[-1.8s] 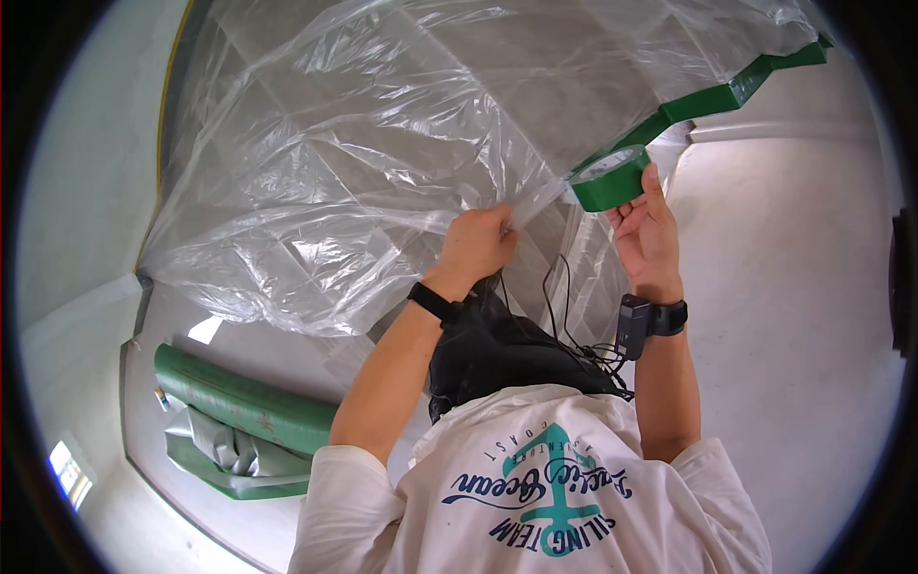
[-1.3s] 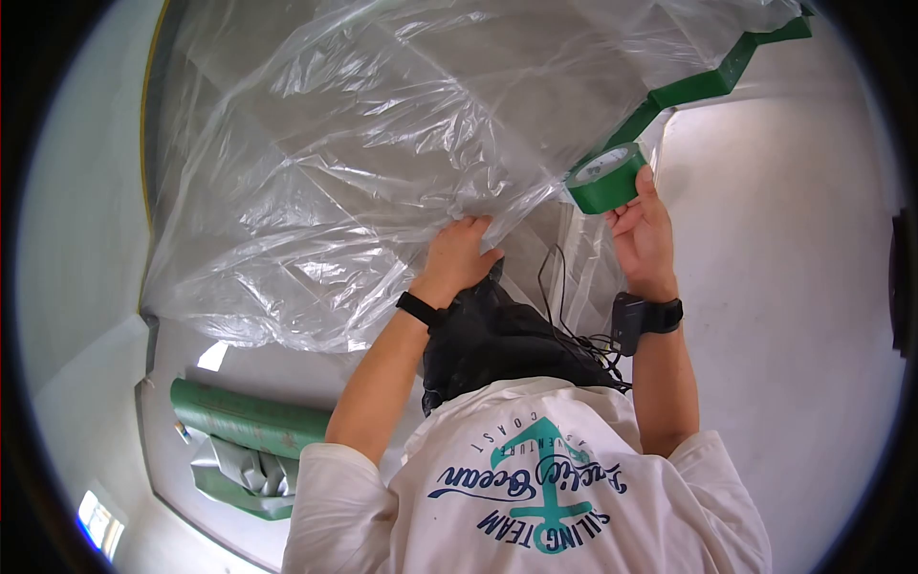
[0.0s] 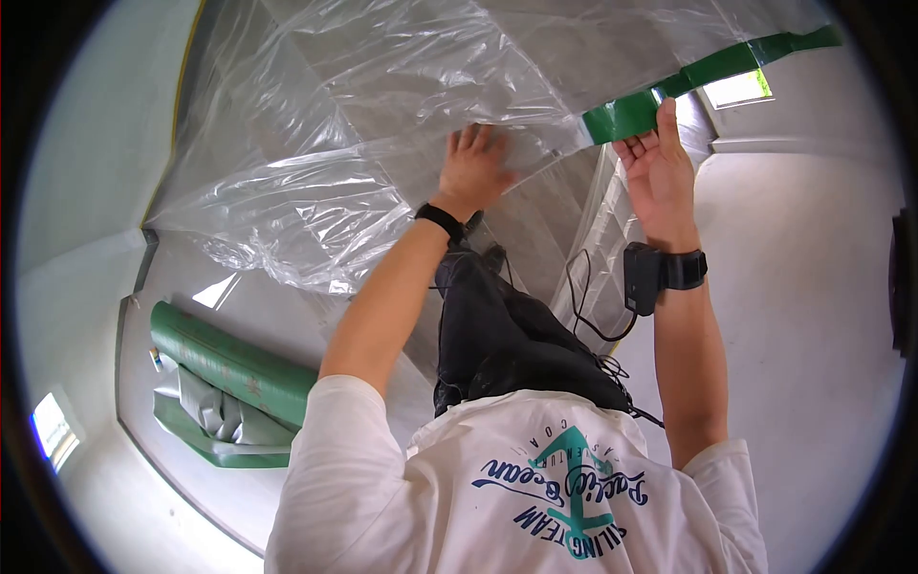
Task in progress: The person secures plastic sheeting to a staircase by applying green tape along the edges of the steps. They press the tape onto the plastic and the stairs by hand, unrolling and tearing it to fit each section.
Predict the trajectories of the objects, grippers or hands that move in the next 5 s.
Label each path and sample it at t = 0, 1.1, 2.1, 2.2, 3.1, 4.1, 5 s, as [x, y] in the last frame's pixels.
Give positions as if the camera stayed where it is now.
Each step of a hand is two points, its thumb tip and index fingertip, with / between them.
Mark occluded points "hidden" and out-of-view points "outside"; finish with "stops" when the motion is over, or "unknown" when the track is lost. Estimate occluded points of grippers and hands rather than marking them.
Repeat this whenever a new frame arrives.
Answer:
green tape roll: [631, 115] [630, 117] [621, 124] [628, 118] [618, 141] [557, 175] [525, 200]
clear plastic sheeting: [380, 129] [357, 145] [392, 118] [390, 127] [373, 105] [358, 99] [369, 95]
left hand: [512, 177]/[503, 135] [453, 222]/[441, 181] [438, 214]/[444, 172] [444, 207]/[448, 169] [542, 146]/[539, 141] [526, 158]/[536, 147] [590, 120]/[549, 122]
right hand: [671, 103]/[639, 103] [671, 107]/[635, 105] [672, 108]/[646, 107] [673, 105]/[646, 106] [637, 133]/[625, 130] [559, 188]/[561, 168] [539, 200]/[537, 185]

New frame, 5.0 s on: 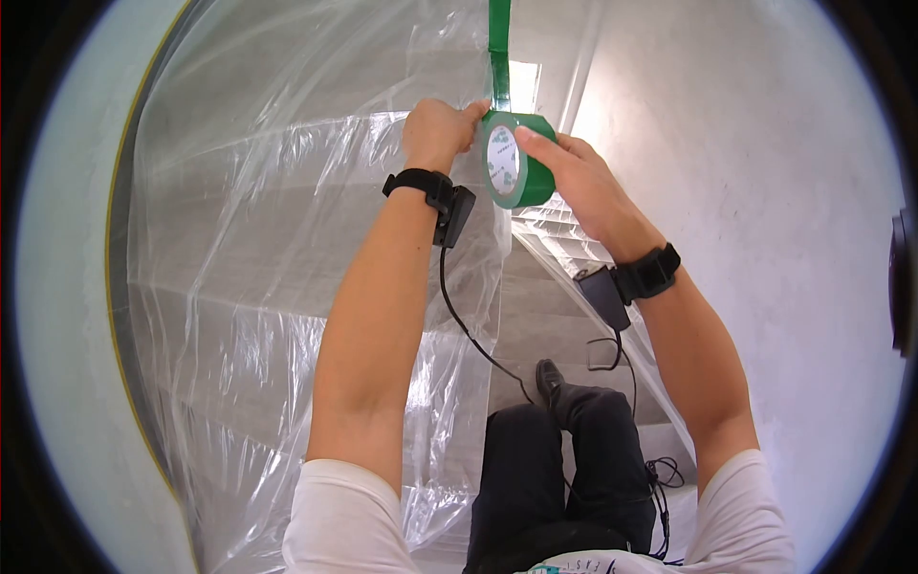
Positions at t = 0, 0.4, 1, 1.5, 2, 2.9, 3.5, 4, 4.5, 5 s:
green tape roll: [518, 161] [542, 225] [548, 231] [526, 237] [521, 236] [533, 263] [521, 259] [517, 260] stops
clear plastic sheeting: [308, 258] [308, 261] [304, 271] stops
left hand: [485, 106]/[465, 142] [486, 104]/[464, 142] [500, 188]/[485, 198] [482, 194]/[482, 202] [478, 202]/[475, 211] [485, 231]/[480, 225] [483, 208]/[487, 215] [483, 206]/[487, 217] [486, 195]/[490, 207] [490, 199]/[489, 212]
right hand: [525, 130]/[511, 149] [544, 185]/[543, 213] [561, 194]/[546, 214] [544, 197]/[522, 212] [537, 188]/[522, 212] [542, 213]/[530, 222] [524, 209]/[517, 215] [521, 209]/[514, 214] [519, 212]/[513, 217] [515, 213]/[508, 221]

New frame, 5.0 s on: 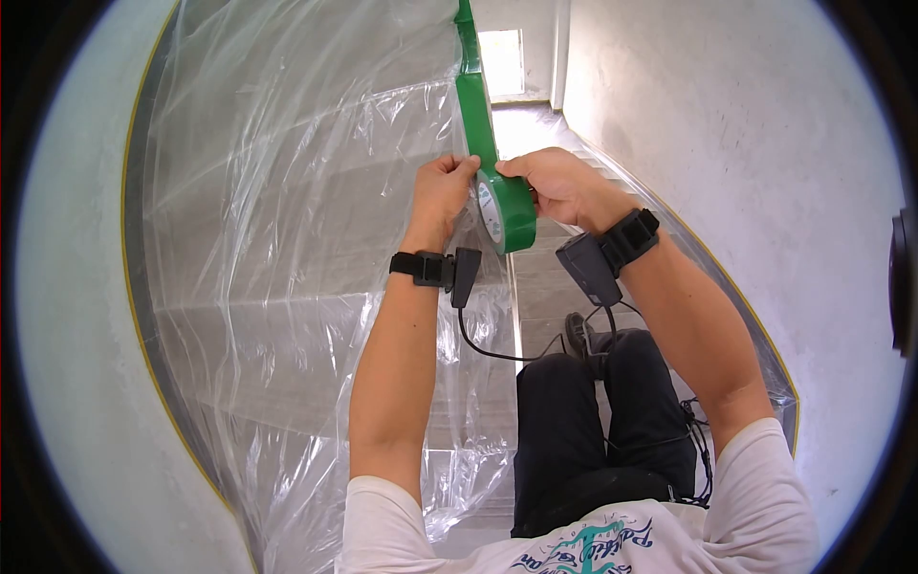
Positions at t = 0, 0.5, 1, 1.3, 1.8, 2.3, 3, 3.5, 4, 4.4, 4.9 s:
green tape roll: [505, 211] [497, 215] [497, 215] [498, 213] [499, 213] [498, 212] [495, 206] [500, 249] [500, 263] [506, 264] [492, 228]
left hand: [476, 158]/[478, 171] [473, 158]/[480, 170] [473, 159]/[482, 170] [472, 160]/[481, 170] [473, 161]/[482, 171] [473, 160]/[479, 166] [512, 225]/[497, 228] [493, 204]/[510, 225] [486, 217]/[505, 229] [493, 227]/[512, 231] [473, 182]/[496, 194]
right hand: [499, 165]/[495, 174] [487, 159]/[511, 189] [482, 102]/[481, 116] [471, 103]/[469, 112] [464, 109]/[461, 115] [468, 145]/[469, 145] [470, 157]/[469, 149] [473, 155]/[477, 151] [474, 147]/[478, 145] [473, 146]/[479, 152] [469, 144]/[502, 154]

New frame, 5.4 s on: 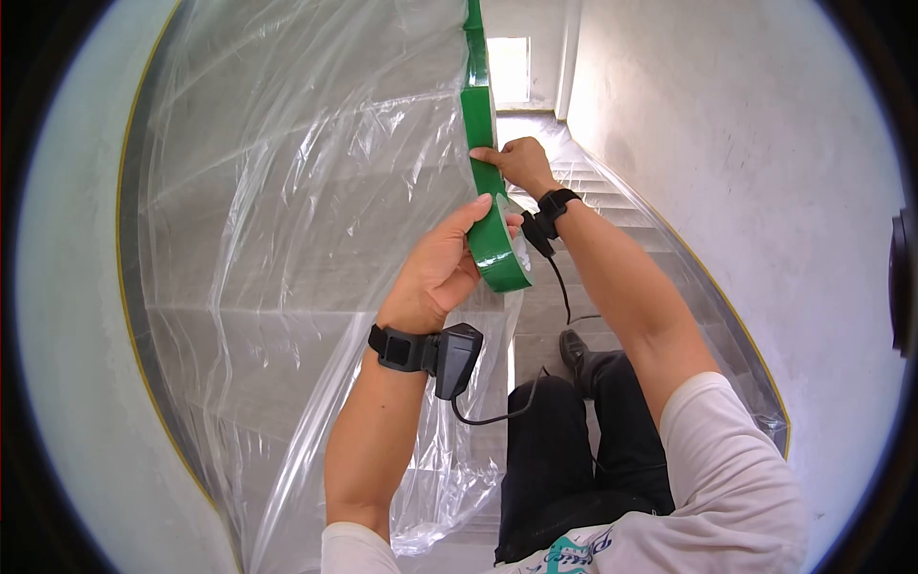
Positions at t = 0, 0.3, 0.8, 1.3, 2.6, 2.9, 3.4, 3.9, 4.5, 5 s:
green tape roll: [498, 247] [497, 245] [501, 241] [496, 235] [499, 226] [503, 229] [499, 230] [497, 236] [495, 251] [492, 234]
right hand: [472, 156]/[504, 173] [473, 156]/[501, 173] [476, 157]/[501, 173] [477, 161]/[502, 171] [476, 158]/[505, 174] [486, 165]/[507, 175] [490, 164]/[504, 167] [490, 167]/[507, 173] [489, 174]/[505, 178] [490, 163]/[506, 170]

